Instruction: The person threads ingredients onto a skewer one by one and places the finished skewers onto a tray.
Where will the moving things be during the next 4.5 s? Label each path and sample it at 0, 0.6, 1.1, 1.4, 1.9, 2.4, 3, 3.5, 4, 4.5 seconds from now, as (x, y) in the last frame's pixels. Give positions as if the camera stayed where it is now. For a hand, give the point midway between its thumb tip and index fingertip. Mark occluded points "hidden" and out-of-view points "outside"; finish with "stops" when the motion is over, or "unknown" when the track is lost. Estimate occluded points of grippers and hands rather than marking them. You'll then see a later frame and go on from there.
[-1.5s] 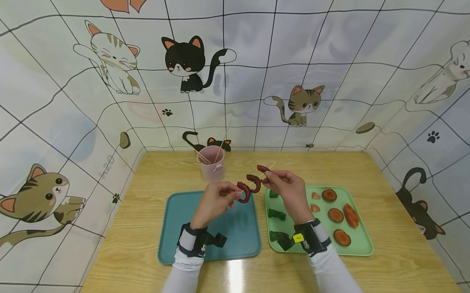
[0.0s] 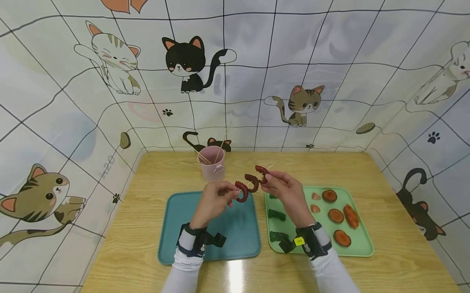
skewer of red sausages: (251, 182) (243, 180) (217, 185) (202, 194) (184, 207) (181, 214) (179, 217) stops
left hand: (242, 193) (235, 190) (212, 199) (198, 208) (181, 223) (178, 230) (178, 233) (177, 235) (176, 239) (179, 224)
right hand: (270, 174) (272, 190) (260, 209) (261, 218) (261, 220) (262, 221) (261, 220) (260, 219) (261, 220) (260, 212)

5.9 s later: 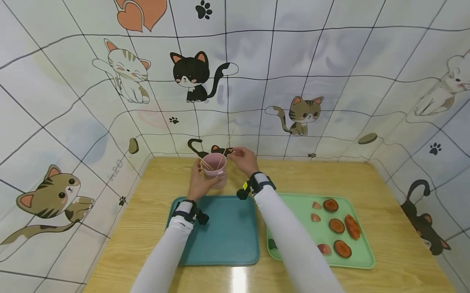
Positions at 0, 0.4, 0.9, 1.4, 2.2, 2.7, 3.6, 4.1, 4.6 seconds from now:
wooden skewer: (223, 155) (225, 154) (226, 153) (229, 151) (249, 150) (266, 180) (262, 218) (261, 221) (255, 221)
left hand: (215, 167) (218, 166) (216, 167) (217, 167) (212, 173) (225, 197) (250, 238) (249, 244) (246, 241)
right hand: (234, 152) (227, 150) (228, 151) (231, 146) (252, 143) (272, 172) (270, 207) (269, 210) (274, 205)

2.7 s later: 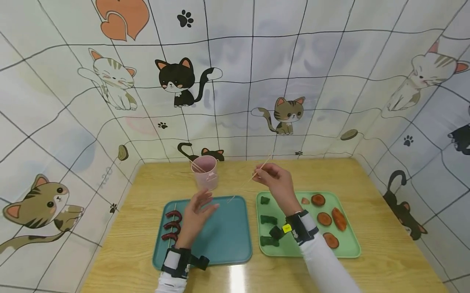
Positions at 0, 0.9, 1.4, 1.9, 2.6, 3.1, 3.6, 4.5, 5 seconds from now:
wooden skewer: (252, 177) (251, 215) (250, 218) (244, 218) (231, 220) (231, 219) (230, 219) (239, 224) (252, 217)
round brown mushroom: (318, 199) (318, 199) (318, 199) (318, 199) (318, 199) (318, 199) (319, 198) (306, 181) (288, 180)
left hand: (215, 197) (240, 235) (239, 240) (236, 239) (227, 238) (226, 238) (224, 239) (233, 241) (239, 245)
right hand: (259, 170) (259, 205) (257, 207) (262, 202) (313, 187) (321, 199) (319, 198) (311, 178) (294, 177)

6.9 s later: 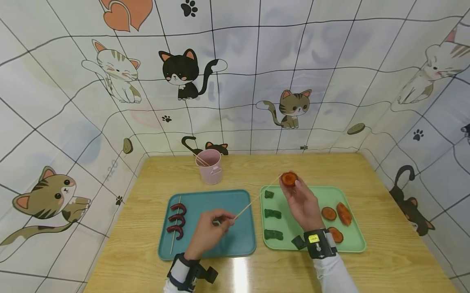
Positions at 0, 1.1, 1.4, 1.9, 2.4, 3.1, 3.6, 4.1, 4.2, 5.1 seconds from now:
wooden skewer: (254, 200) (258, 206) (258, 206) (259, 203) (257, 193) (257, 193) (253, 194) (247, 193) stops
round brown mushroom: (289, 179) (289, 180) (287, 182) (279, 185) (248, 205) (248, 207) (242, 208) (234, 208) stops
left hand: (237, 220) (242, 225) (241, 225) (241, 225) (246, 214) (249, 221) (240, 220) (232, 219) stops
right hand: (296, 176) (295, 178) (293, 179) (285, 185) (254, 204) (253, 206) (266, 201) (311, 194) (318, 195) (330, 218)

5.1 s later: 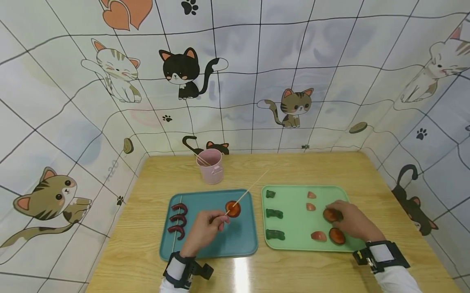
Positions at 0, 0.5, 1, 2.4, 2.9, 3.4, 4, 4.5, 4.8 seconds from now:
wooden skewer: (245, 194) (247, 194) (252, 200) (260, 205) (261, 206) (261, 206) (261, 206) (259, 207) (250, 202)
round brown mushroom: (233, 209) (234, 210) (240, 214) (245, 220) (246, 220) (245, 221) (249, 220) (249, 219) (240, 214)
round brown mushroom: (331, 215) (329, 203) (316, 185) (291, 182) (290, 183) (287, 188) (270, 199) (264, 203) (255, 198)
left hand: (231, 220) (232, 221) (238, 225) (243, 231) (244, 231) (243, 232) (247, 231) (247, 229) (239, 225)
right hand: (332, 218) (330, 202) (318, 184) (296, 178) (295, 180) (291, 184) (274, 198) (268, 201) (282, 193)

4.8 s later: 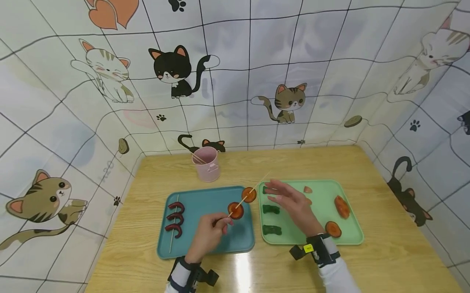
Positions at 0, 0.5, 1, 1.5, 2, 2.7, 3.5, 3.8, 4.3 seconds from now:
wooden skewer: (245, 199) (237, 194) (230, 193) (229, 192) (230, 192) (234, 194) (247, 198) (249, 200) (251, 201)
round brown mushroom: (235, 211) (227, 208) (222, 205) (221, 205) (222, 205) (225, 207) (235, 212) (236, 214) (239, 216)
round brown mushroom: (249, 195) (239, 192) (233, 189) (232, 189) (233, 189) (236, 190) (249, 197) (251, 199) (252, 200)
round brown mushroom: (333, 230) (333, 230) (333, 230) (333, 230) (332, 227) (316, 200) (289, 176) (282, 175) (279, 175)
left hand: (234, 222) (225, 219) (221, 216) (221, 216) (221, 216) (224, 218) (235, 224) (236, 226) (237, 228)
right hand: (277, 189) (312, 196) (327, 223) (334, 233) (330, 230) (318, 200) (293, 175) (286, 174) (284, 174)

